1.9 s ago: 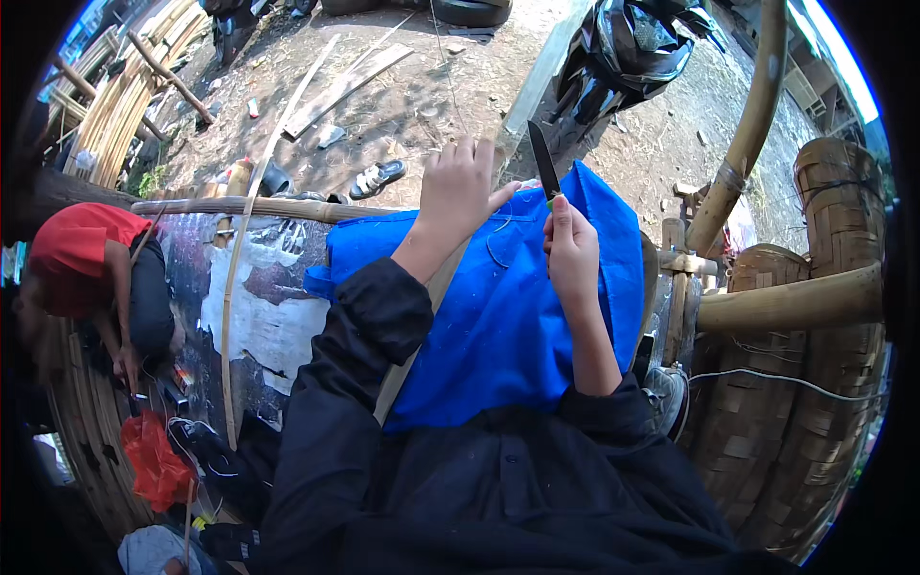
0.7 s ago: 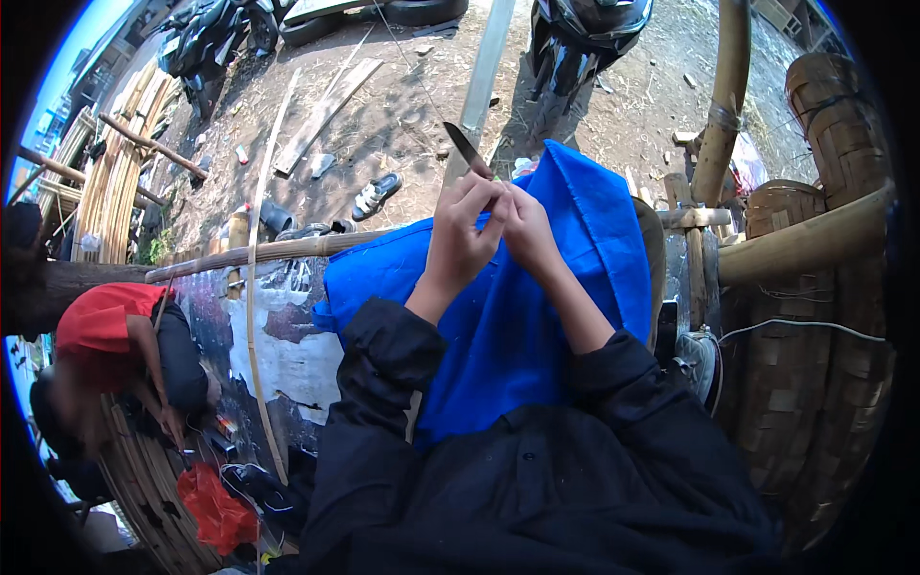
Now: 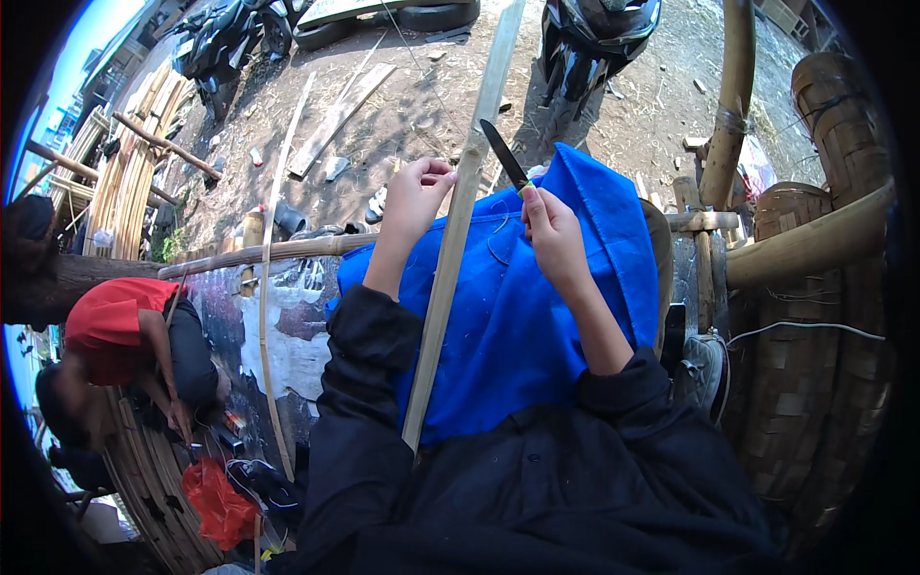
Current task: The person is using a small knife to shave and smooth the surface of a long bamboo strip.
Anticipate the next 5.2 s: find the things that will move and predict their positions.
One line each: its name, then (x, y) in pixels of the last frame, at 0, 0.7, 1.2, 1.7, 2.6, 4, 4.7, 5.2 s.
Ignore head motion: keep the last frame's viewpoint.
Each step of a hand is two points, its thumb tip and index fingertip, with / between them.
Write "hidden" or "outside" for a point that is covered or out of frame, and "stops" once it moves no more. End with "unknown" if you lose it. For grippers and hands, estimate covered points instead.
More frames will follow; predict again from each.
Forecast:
small knife with green handle: (515, 171) (506, 195) (491, 194) (473, 179) (492, 131) (530, 179) (511, 191) (499, 189)
long flat bamboo strip: (463, 201) (462, 198) (459, 201) (461, 199) (466, 181) (460, 183) (448, 194) (446, 196)
left hand: (456, 176)/(451, 177) (447, 173)/(448, 171) (445, 164)/(443, 164) (449, 169)/(445, 166) (442, 156)/(436, 155) (472, 174)/(463, 166) (463, 175)/(450, 169) (456, 165)/(449, 159)
right hand: (528, 189)/(527, 221) (517, 205)/(529, 224) (504, 208)/(523, 207) (482, 191)/(504, 196) (505, 143)/(524, 143) (546, 202)/(552, 219) (519, 220)/(516, 237) (508, 214)/(508, 230)

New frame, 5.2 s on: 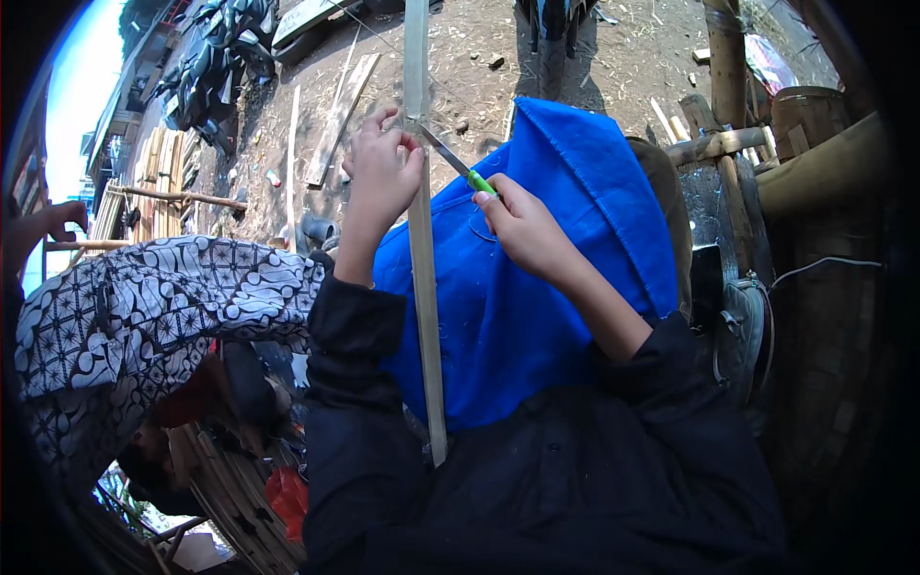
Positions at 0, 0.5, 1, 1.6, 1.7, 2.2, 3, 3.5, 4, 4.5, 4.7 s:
small knife with green handle: (464, 170) (451, 172) (450, 163) (438, 164) (441, 173) (442, 196) (668, 196) (681, 183) (746, 219) (752, 180) (739, 138)
long flat bamboo strip: (418, 190) (418, 188) (425, 186) (418, 192) (422, 199) (428, 214) (428, 214) (551, 189) (441, 215) (307, 230) (248, 345)
left hand: (419, 155)/(411, 152) (417, 148)/(417, 152) (423, 151)/(424, 154) (421, 156)/(417, 157) (424, 172)/(420, 172) (414, 150)/(409, 142) (394, 258)/(392, 247) (505, 305)/(476, 300) (475, 185)/(445, 188) (373, 220)/(351, 217) (292, 301)/(263, 298)
right hand: (479, 194)/(487, 209) (468, 194)/(462, 213) (466, 181)/(465, 203) (452, 191)/(454, 208) (452, 197)/(453, 215) (450, 216)/(450, 235) (657, 215)/(685, 219) (680, 222)/(685, 212) (746, 240)/(744, 243) (766, 209)/(765, 225) (757, 167)/(757, 183)

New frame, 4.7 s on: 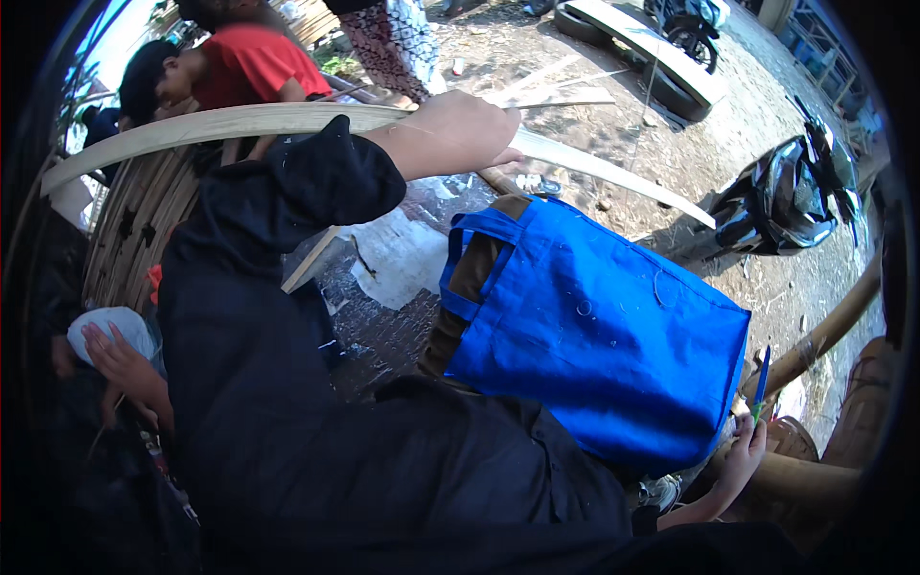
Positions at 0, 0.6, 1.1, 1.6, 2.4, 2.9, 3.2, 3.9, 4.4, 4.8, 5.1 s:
small knife with green handle: (759, 395) hidden hidden hidden (818, 356) (771, 568) hidden (761, 376) (727, 352) (714, 392) (711, 405)
long flat bamboo strip: (410, 125) (179, 389) (227, 333) (226, 302) (442, 175) (663, 101) (818, 129) (700, 82) (614, 103) (580, 143) (581, 152)
left hand: (515, 159)/(492, 127) (181, 440)/(176, 440) (287, 321)/(253, 312) (314, 288)/(278, 274) (361, 244)/(330, 235) (455, 163)/(437, 127) (546, 130)/(520, 107) (522, 168)/(506, 161) (490, 245)/(476, 238) (475, 255)/(457, 252) (474, 262)/(457, 257)
right hand: (753, 416)/(743, 425) (738, 259)/(729, 262) (738, 227)/(728, 232) (701, 161)/(698, 169) (809, 395)/(802, 396) outside unknown

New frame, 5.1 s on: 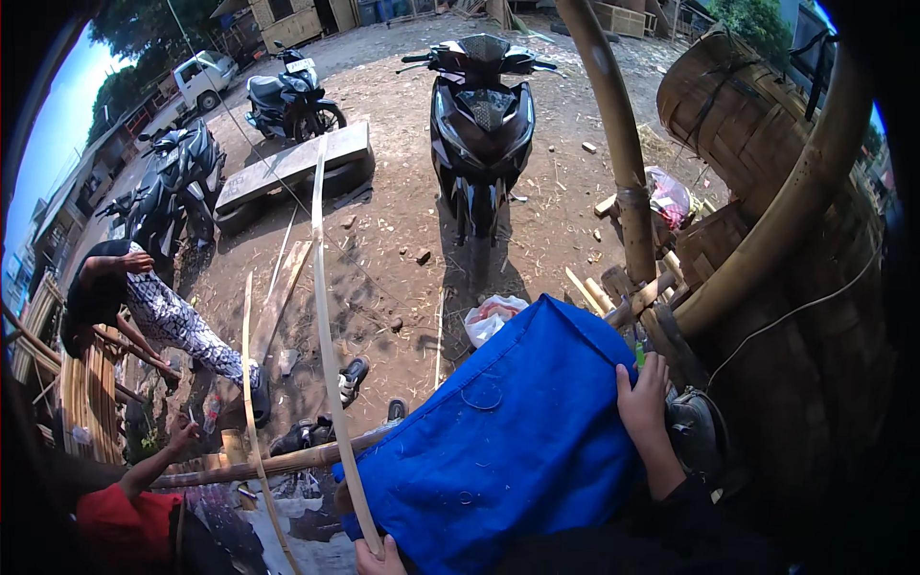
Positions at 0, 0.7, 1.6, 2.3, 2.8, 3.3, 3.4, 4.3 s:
small knife with green handle: (638, 352) (668, 342) (595, 285) (506, 461) (514, 414) (595, 291) (597, 285) (509, 403)
long flat bamboo strip: (329, 374) (304, 408) (324, 448) (321, 445) (320, 438) (316, 420) (313, 421) (376, 422)
left hand: (390, 537)/(380, 544) (389, 549)/(383, 554) (402, 558)/(398, 572) (404, 554)/(402, 568) (407, 552)/(406, 565) (415, 548)/(407, 557) (412, 551)/(401, 558) (453, 530)/(449, 529)
right hand: (623, 369)/(640, 367) (648, 370)/(655, 370) (588, 334)/(610, 317) (536, 447)/(535, 439) (545, 416)/(559, 407) (614, 308)/(615, 306) (617, 304)/(618, 303) (537, 421)/(537, 412)

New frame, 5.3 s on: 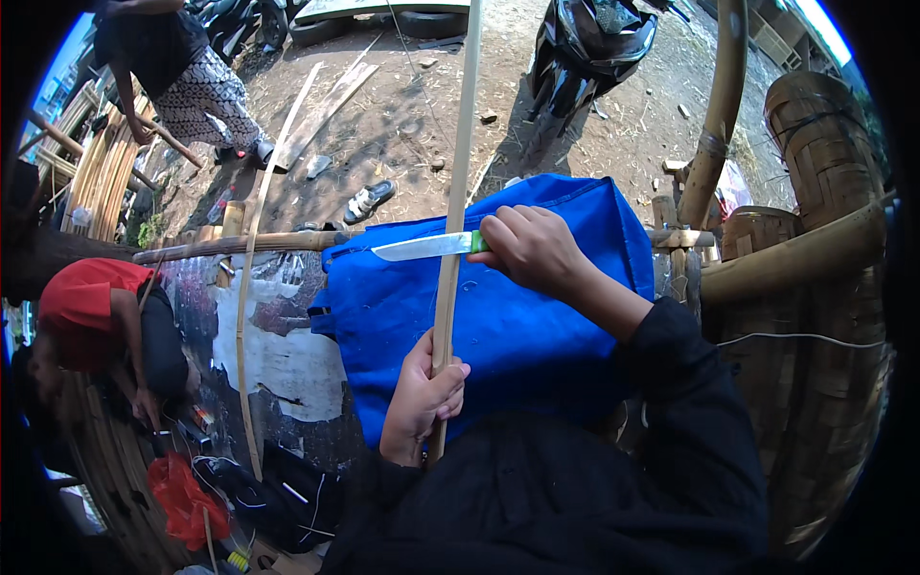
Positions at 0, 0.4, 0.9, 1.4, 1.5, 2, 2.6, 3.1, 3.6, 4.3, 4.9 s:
small knife with green handle: (453, 244) (547, 118) (511, 289) (481, 301) (475, 294) (595, 116) (489, 259) (533, 208) (487, 282) (558, 124) (515, 222)
long flat bamboo strip: (457, 201) (521, 219) (486, 214) (467, 214) (458, 210) (542, 209) (481, 207) (475, 211) (463, 211) (503, 208) (496, 206)
left hand: (468, 368)/(461, 331) (490, 417)/(476, 397) (481, 375)/(476, 350) (477, 371)/(456, 366) (474, 364)/(452, 361) (507, 395)/(512, 361) (481, 369)/(476, 339) (475, 371)/(470, 342) (473, 368)/(452, 359) (483, 401)/(472, 385) (485, 380)/(485, 340)
right hand: (470, 260)/(499, 239) (558, 131)/(580, 142) (521, 299)/(544, 281) (492, 309)/(530, 289) (487, 301)/(525, 284) (604, 128)/(606, 152) (510, 270)/(538, 257) (547, 221)/(571, 209) (510, 294)/(535, 272) (562, 137)/(584, 151) (522, 249)/(555, 232)

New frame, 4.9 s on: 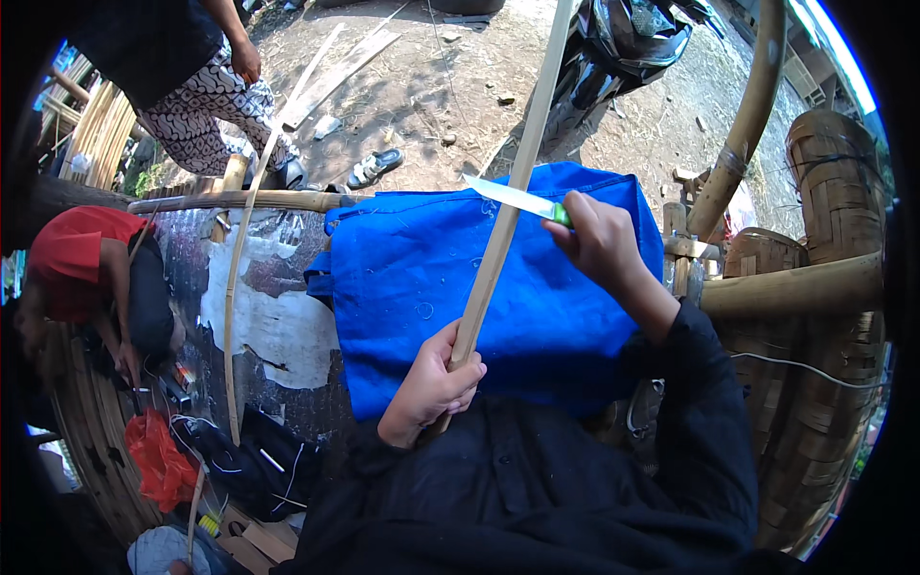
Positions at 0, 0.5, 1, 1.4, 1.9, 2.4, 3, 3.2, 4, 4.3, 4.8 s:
small knife with green handle: (535, 206) (551, 143) (512, 259) (526, 192) (511, 230) (549, 164) (524, 210) (555, 140) (567, 125) (570, 109) (471, 308)
long flat bamboo strip: (516, 187) (522, 185) (526, 181) (512, 188) (515, 188) (517, 192) (519, 187) (525, 185) (536, 178) (532, 188) (478, 201)
left hand: (485, 364)/(488, 322) (486, 374)/(485, 344) (486, 378)/(491, 340) (480, 376)/(482, 340) (481, 376)/(483, 343) (482, 374)/(483, 341) (484, 375)/(485, 346) (487, 379)/(487, 349) (487, 384)/(491, 350) (487, 380)/(487, 350) (476, 330)/(469, 314)
right hand: (539, 234)/(574, 221) (552, 184)/(578, 184) (532, 256)/(560, 240) (535, 225)/(564, 222) (532, 228)/(561, 219) (553, 191)/(580, 191) (544, 201)/(574, 200) (560, 171)/(586, 178) (574, 151)/(597, 157) (576, 142)/(598, 151) (487, 324)/(519, 308)

